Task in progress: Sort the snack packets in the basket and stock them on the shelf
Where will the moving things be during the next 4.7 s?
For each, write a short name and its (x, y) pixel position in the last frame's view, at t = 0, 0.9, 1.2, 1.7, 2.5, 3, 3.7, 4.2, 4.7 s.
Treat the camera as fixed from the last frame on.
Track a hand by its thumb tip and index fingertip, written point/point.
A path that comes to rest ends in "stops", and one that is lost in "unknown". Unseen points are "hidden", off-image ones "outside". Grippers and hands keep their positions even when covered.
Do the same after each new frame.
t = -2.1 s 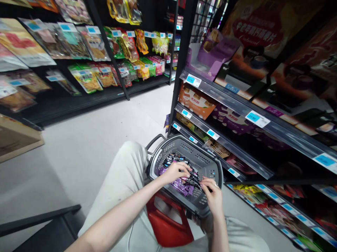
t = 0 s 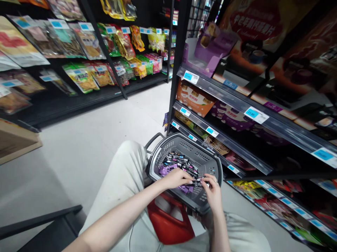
bunch of black snack packets: (195, 182) (189, 190) (192, 189) (191, 187) (198, 191) (202, 195) (188, 179) (195, 175) (195, 170)
left hand: (192, 183)/(196, 181) (189, 195)/(192, 187) (191, 193)/(190, 189) (193, 191)/(193, 192) (188, 219)/(200, 198) (192, 214)/(202, 206) (187, 169)/(186, 166) (186, 173)/(185, 167) (186, 165)/(185, 160)
right hand: (203, 181)/(202, 181) (205, 183)/(203, 185) (207, 182)/(206, 180) (201, 183)/(203, 176) (208, 176)/(207, 176) (216, 176)/(213, 178) (192, 187)/(190, 183) (209, 181)/(211, 178) (211, 178)/(213, 177)

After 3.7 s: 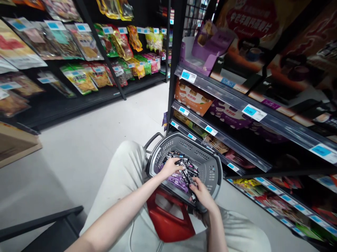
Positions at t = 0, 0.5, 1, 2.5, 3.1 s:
bunch of black snack packets: (187, 178) (194, 173) (195, 169) (196, 182) (196, 173)
left hand: (186, 168)/(185, 165) (185, 172)/(185, 166) (185, 163)/(184, 158) (191, 192)/(192, 190) (188, 173)/(186, 170)
right hand: (192, 185)/(190, 181) (208, 179)/(210, 176) (211, 176)/(212, 175) (209, 175)/(210, 176) (211, 178)/(213, 177)

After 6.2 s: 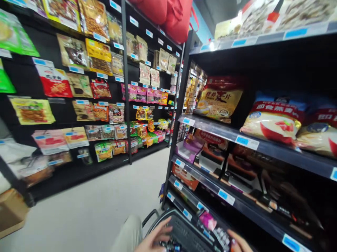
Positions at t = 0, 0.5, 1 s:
bunch of black snack packets: (215, 230) outside outside

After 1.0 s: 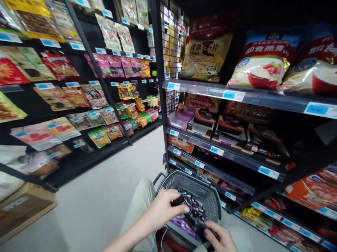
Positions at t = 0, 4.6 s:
bunch of black snack packets: (194, 217) (186, 234)
left hand: (188, 208)/(186, 209) (167, 217)/(175, 214)
right hand: (202, 231)/(198, 225) (214, 230)/(205, 219)

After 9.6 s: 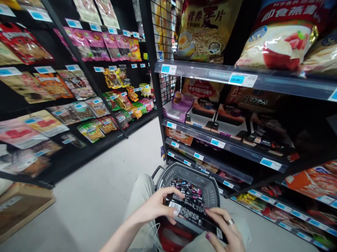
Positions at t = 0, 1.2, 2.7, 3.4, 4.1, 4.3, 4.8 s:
bunch of black snack packets: (194, 216) (197, 220) (180, 201) (181, 200) (180, 197) (180, 201) (178, 199)
left hand: (180, 215)/(184, 197) (185, 223)/(192, 216) (194, 212)/(192, 198) (195, 214)/(191, 198) (196, 215)/(192, 195) (197, 221)/(195, 199) (193, 219)/(191, 197)
right hand: (208, 231)/(205, 213) (213, 230)/(213, 234) (197, 219)/(198, 209) (198, 222)/(196, 215) (198, 219)/(194, 208) (201, 220)/(194, 211) (201, 221)/(196, 213)

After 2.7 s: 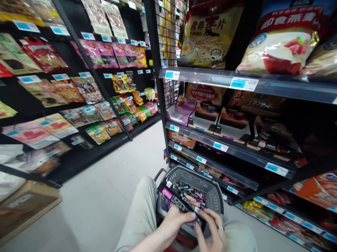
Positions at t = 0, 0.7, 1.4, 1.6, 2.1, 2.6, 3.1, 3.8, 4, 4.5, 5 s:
bunch of black snack packets: (182, 204) (183, 202) (181, 200) (182, 204) (179, 201) (183, 202) (188, 200) (187, 205) (188, 206) (191, 215) (192, 216)
left hand: (195, 215)/(194, 200) (196, 217)/(192, 201) (197, 218)/(194, 198) (198, 225)/(197, 202) (194, 222)/(193, 199) (199, 222)/(196, 196) (183, 203)/(180, 182) (178, 205)/(182, 190) (178, 206)/(184, 197) (181, 211)/(176, 207) (179, 207)/(179, 201)
right hand: (198, 223)/(199, 213) (199, 226)/(197, 218) (199, 223)/(195, 212) (202, 224)/(196, 214) (202, 225)/(197, 216) (206, 225)/(206, 219) (213, 220)/(212, 219) (202, 231)/(200, 224) (205, 229)/(201, 225) (214, 229)/(209, 233) (216, 226)/(214, 231)

